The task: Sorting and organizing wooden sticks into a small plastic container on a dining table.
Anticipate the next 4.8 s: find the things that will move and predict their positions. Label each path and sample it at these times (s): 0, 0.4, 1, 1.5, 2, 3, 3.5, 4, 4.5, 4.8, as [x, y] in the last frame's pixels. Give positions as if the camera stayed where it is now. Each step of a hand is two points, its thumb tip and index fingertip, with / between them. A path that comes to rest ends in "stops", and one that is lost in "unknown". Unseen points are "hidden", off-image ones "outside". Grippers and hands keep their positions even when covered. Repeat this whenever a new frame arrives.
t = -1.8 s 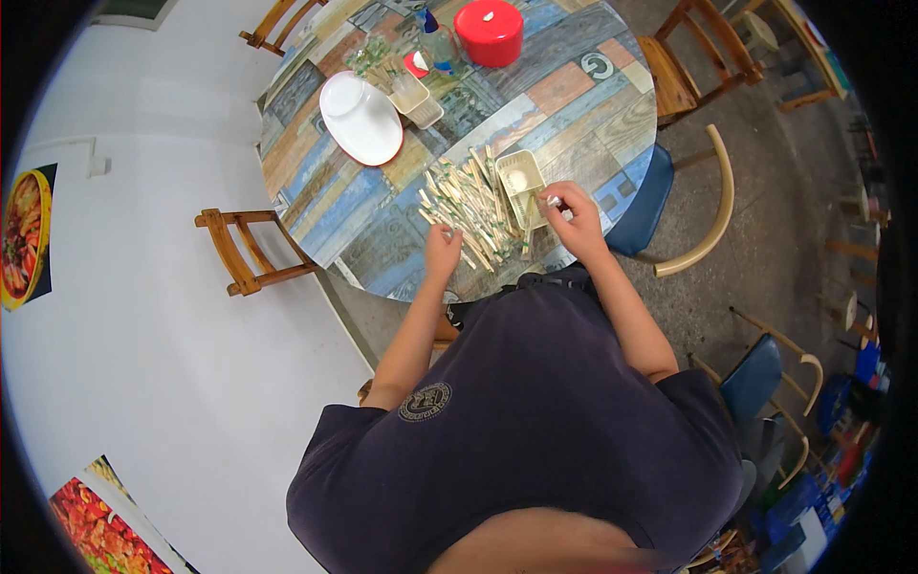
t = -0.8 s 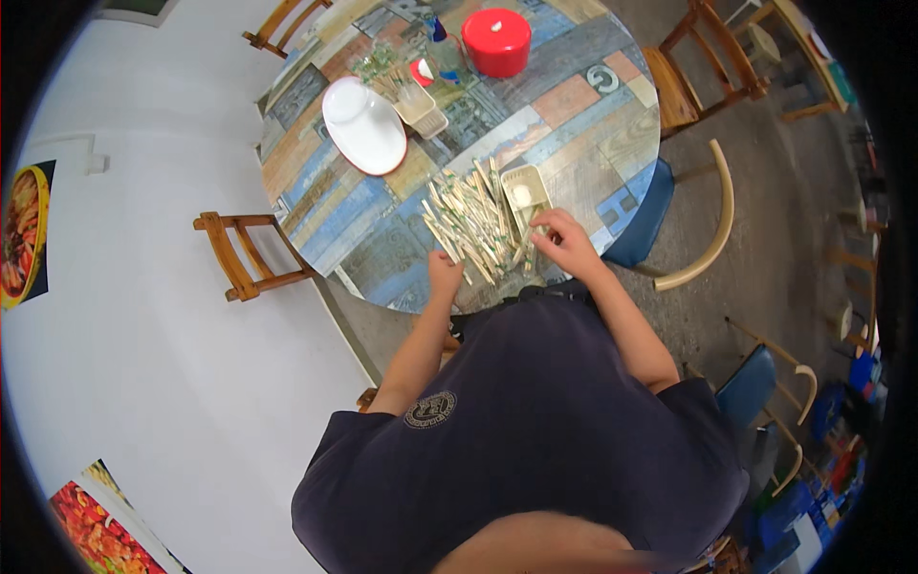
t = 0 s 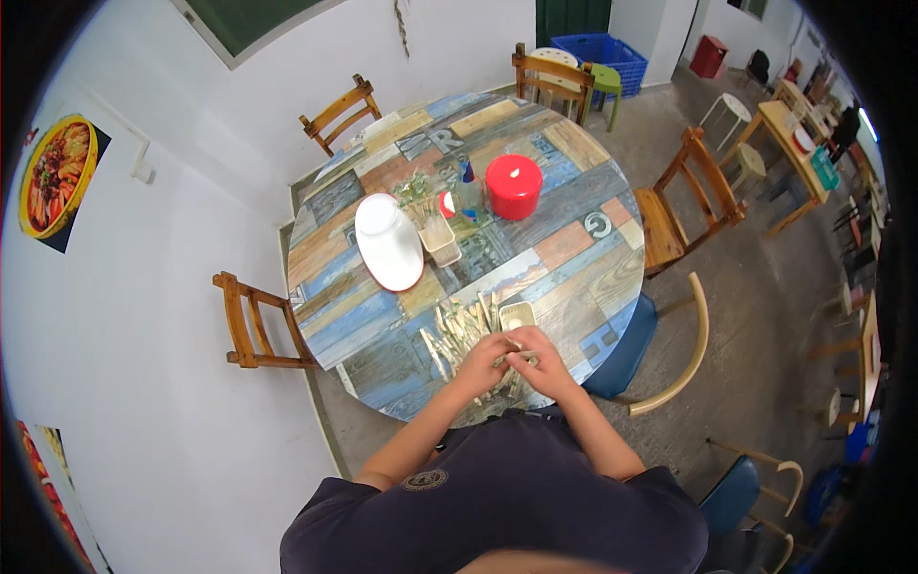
wrapped wooden chopsticks: hidden [431, 348] [436, 354] [433, 357] [423, 358] [502, 376] [512, 359] hidden hidden hidden
left hand: [510, 359]/[512, 346] [474, 353]/[465, 345] [462, 380]/[449, 375] [454, 382]/[440, 371] [447, 387]/[434, 377] [518, 384]/[518, 370] [484, 367]/[482, 353] [472, 369]/[467, 363] [479, 377]/[472, 369] [454, 367]/[451, 364]
right hand: [514, 356]/[510, 335] [520, 368]/[519, 360] [516, 373]/[513, 366] [505, 387]/[505, 380] [505, 380]/[508, 372] [502, 388]/[497, 375] [509, 379]/[506, 365] [511, 382]/[510, 372] [537, 381]/[538, 373] [541, 376]/[541, 366]

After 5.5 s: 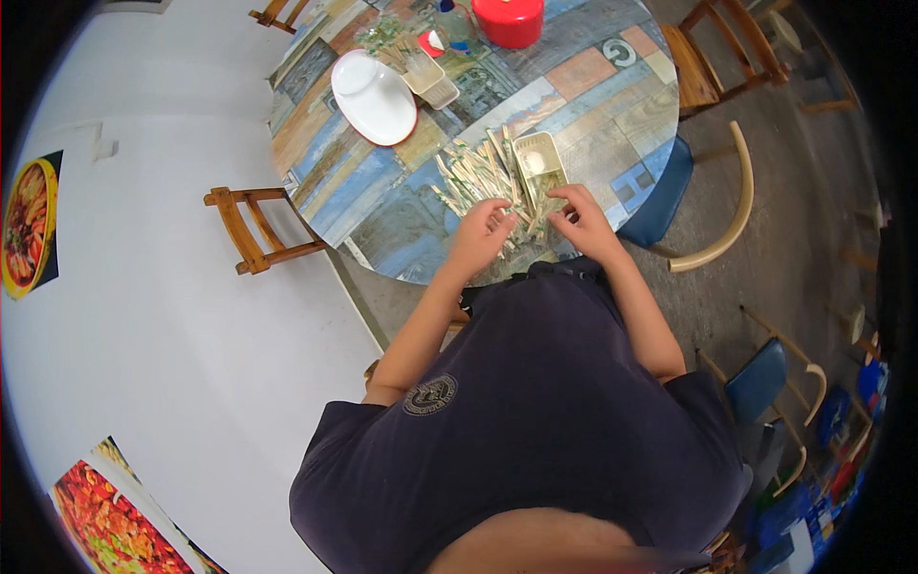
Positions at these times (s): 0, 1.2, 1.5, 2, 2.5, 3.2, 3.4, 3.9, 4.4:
wrapped wooden chopsticks: hidden [467, 208] [527, 206] [552, 203] hidden hidden hidden hidden hidden
wrapped wooden chopsticks: hidden hidden hidden hidden hidden [448, 209] [441, 196] [544, 205] [538, 213]
left hand: [521, 222]/[513, 211] [487, 215]/[480, 211] [536, 212]/[533, 200] [477, 222]/[471, 220] [490, 230]/[476, 232] [474, 233]/[467, 229] [473, 217]/[464, 214] [540, 209]/[537, 200] [538, 219]/[541, 202]
right hand: [555, 218]/[552, 195] [555, 203]/[551, 190] [534, 215]/[525, 201] [552, 207]/[547, 200] [546, 215]/[542, 208] [559, 215]/[555, 204] [555, 222]/[553, 198] [550, 238]/[554, 193] [535, 249]/[535, 234]

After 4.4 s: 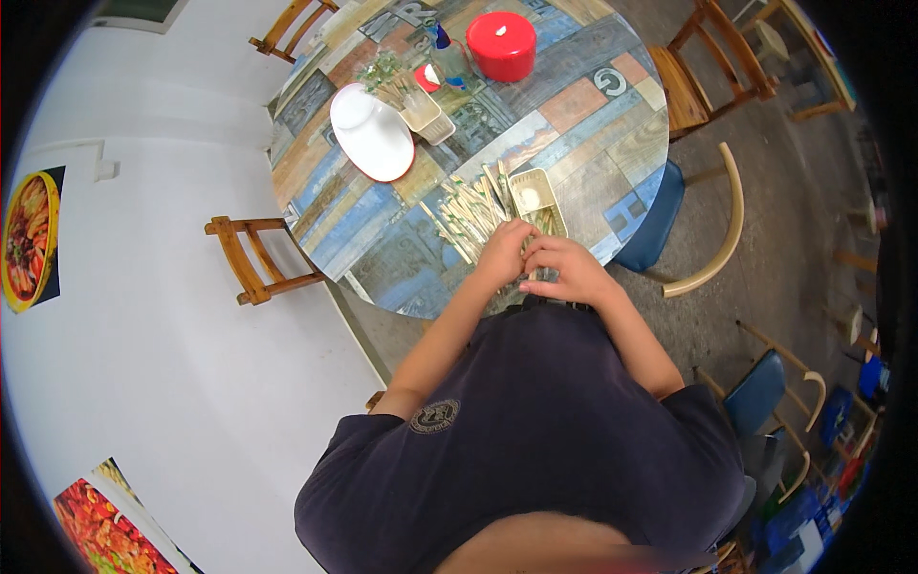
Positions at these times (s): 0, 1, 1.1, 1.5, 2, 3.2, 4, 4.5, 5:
wrapped wooden chopsticks: [442, 230] [443, 234] [445, 233] [442, 229] [531, 243] [535, 245] hidden hidden hidden
wrapped wooden chopsticks: hidden hidden hidden hidden hidden [472, 250] [465, 243] [515, 244] [541, 243]
left hand: [533, 251]/[536, 235] [473, 268]/[470, 271] [471, 269]/[469, 273] [462, 249]/[473, 262] [513, 270]/[509, 265] [489, 264]/[479, 269] [481, 260]/[477, 257] [508, 256]/[504, 244] [487, 269]/[471, 271]
right hand: [531, 283]/[531, 269] [536, 260]/[541, 245] [538, 260]/[542, 245] [549, 241]/[549, 240] [549, 227]/[535, 213] [539, 259]/[538, 245] [544, 248]/[542, 225] [539, 256]/[535, 246] [538, 250]/[540, 244]

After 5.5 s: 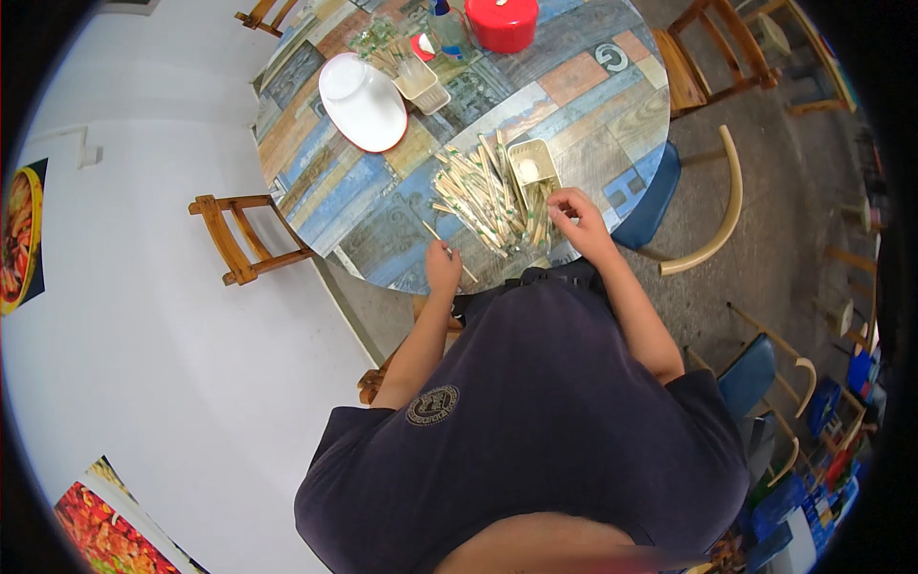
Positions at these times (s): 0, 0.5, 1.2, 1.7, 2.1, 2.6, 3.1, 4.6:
wrapped wooden chopsticks: hidden hidden [523, 209] [546, 208] [550, 204] [545, 202] hidden hidden
wrapped wooden chopsticks: hidden hidden hidden hidden hidden hidden [451, 221] [559, 215]
wrapped wooden chopsticks: hidden hidden hidden hidden hidden hidden [452, 241] [433, 219]
left hand: [458, 251]/[446, 246] [455, 250]/[441, 241] [497, 220]/[491, 205] [487, 224]/[472, 218] [480, 229]/[468, 225] [472, 232]/[464, 229] [467, 240]/[442, 224] [471, 229]/[465, 221]
right hand: [554, 212]/[552, 202] [572, 215]/[571, 199] [554, 218]/[548, 206] [552, 214]/[550, 210] [560, 209]/[558, 202] [561, 206]/[556, 194] [560, 217]/[552, 200] [570, 213]/[573, 201]

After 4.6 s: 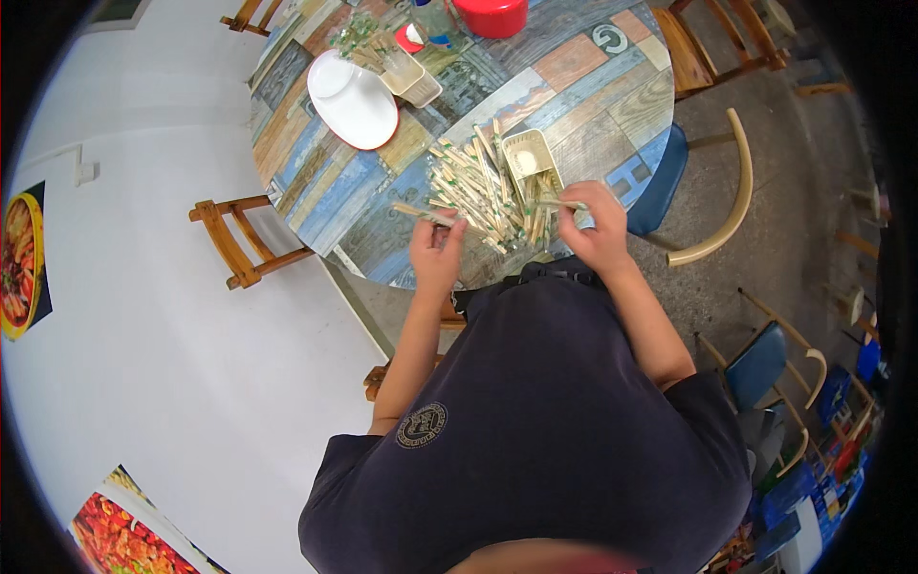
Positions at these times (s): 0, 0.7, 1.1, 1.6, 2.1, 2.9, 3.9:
wrapped wooden chopsticks: [426, 215] [470, 201] [527, 211] [529, 205] hidden hidden hidden
wrapped wooden chopsticks: hidden hidden hidden hidden hidden [460, 223] [527, 212]
left hand: [466, 224]/[459, 215] [502, 205]/[498, 198] [525, 215]/[537, 202] [526, 211]/[527, 182] [476, 212]/[459, 204] [469, 223]/[461, 215] [514, 225]/[510, 210]
right hand: [567, 206]/[569, 194] [557, 222]/[554, 203] [531, 232]/[526, 206] [534, 232]/[531, 223] [541, 210]/[539, 195] [541, 220]/[539, 203] [549, 216]/[543, 199]

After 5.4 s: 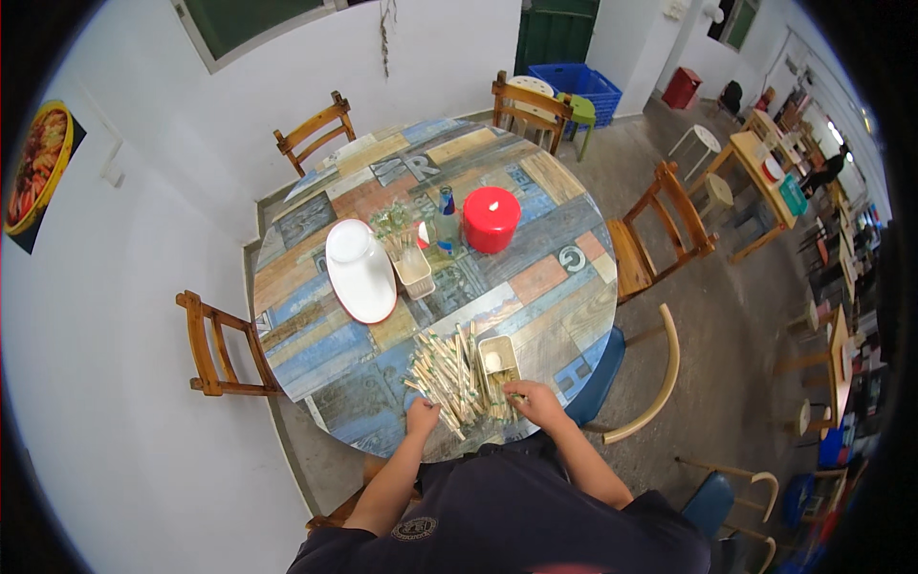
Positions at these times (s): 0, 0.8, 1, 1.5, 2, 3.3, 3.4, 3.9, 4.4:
wrapped wooden chopsticks: [508, 392] [509, 380] [506, 379] [512, 386] [512, 383] [517, 382] [517, 384] [526, 392] [509, 387]
left hand: [442, 402]/[431, 405] [448, 400]/[434, 405] [446, 402]/[435, 408] [438, 415]/[424, 404] [442, 416]/[433, 406] [445, 405]/[429, 406] [447, 406]/[431, 407] [469, 404]/[453, 404] [457, 414]/[451, 412]
right hand: [512, 399]/[508, 387] [524, 377]/[518, 378] [521, 378]/[517, 378] [523, 394]/[525, 362] [534, 387]/[535, 362] [525, 392]/[526, 381] [525, 393]/[526, 378] [531, 401]/[538, 373] [512, 395]/[511, 381]

